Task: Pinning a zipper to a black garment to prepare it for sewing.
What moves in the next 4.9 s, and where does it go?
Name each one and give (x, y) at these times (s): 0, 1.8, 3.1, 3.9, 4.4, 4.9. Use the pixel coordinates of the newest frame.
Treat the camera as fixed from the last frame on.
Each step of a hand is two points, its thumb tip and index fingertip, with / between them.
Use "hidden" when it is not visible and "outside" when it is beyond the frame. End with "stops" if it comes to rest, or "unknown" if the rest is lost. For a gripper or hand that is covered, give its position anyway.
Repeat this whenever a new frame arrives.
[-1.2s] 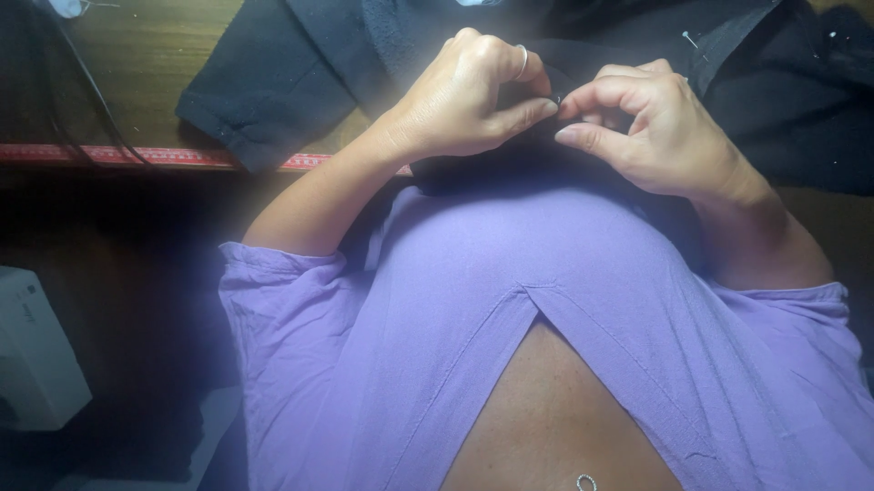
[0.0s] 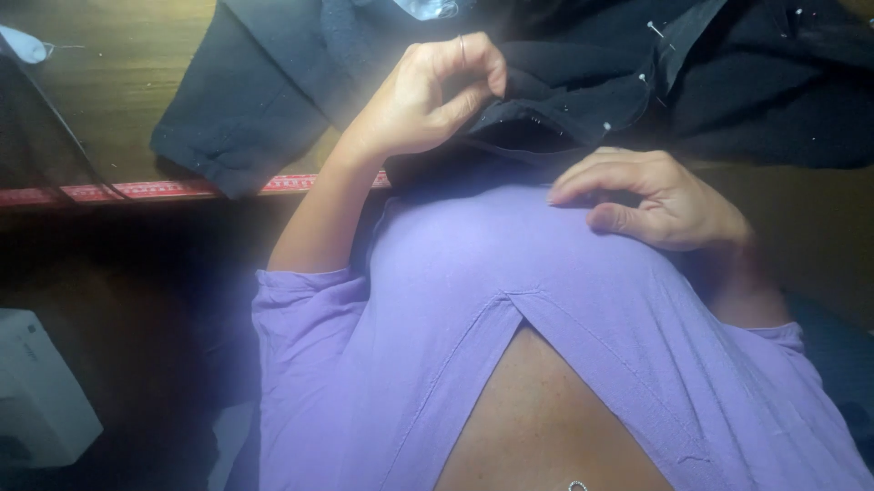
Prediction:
black garment with pinned zipper: (546, 68) (521, 73) (479, 74) (474, 77) (470, 76) (483, 67)
green thread snips with cord: hidden (811, 40) (535, 62) (527, 54) (528, 47) (579, 82)
left hand: (485, 87)/(497, 91) (459, 69)/(475, 104) (500, 109)/(484, 117) (491, 113)/(487, 111) (484, 104)/(481, 102) (492, 97)/(490, 94)
right hand: (585, 223)/(557, 205) (772, 4)/(748, 87) (500, 92)/(511, 95) (502, 76)/(536, 85) (504, 73)/(557, 88) (591, 59)/(566, 110)

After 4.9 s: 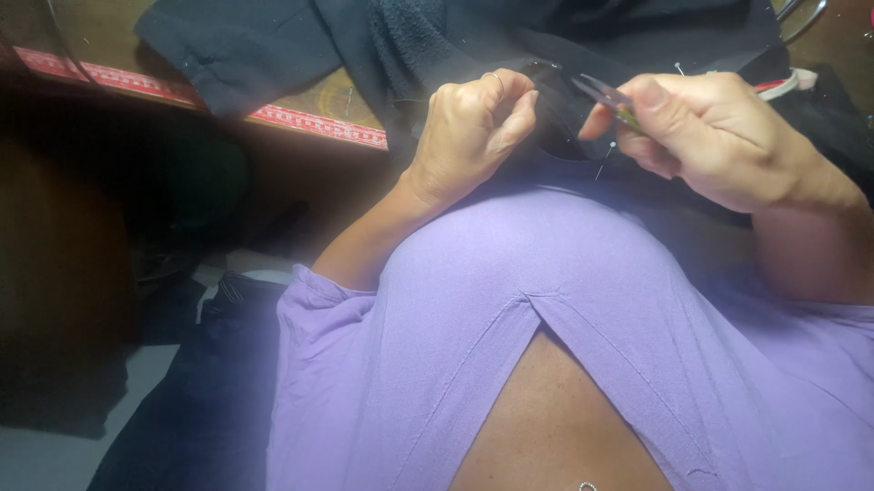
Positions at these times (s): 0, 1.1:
green thread snips with cord: (619, 105) (559, 98)
left hand: (527, 98)/(524, 94) (531, 91)/(536, 113)
right hand: (639, 85)/(596, 130) (570, 100)/(570, 152)

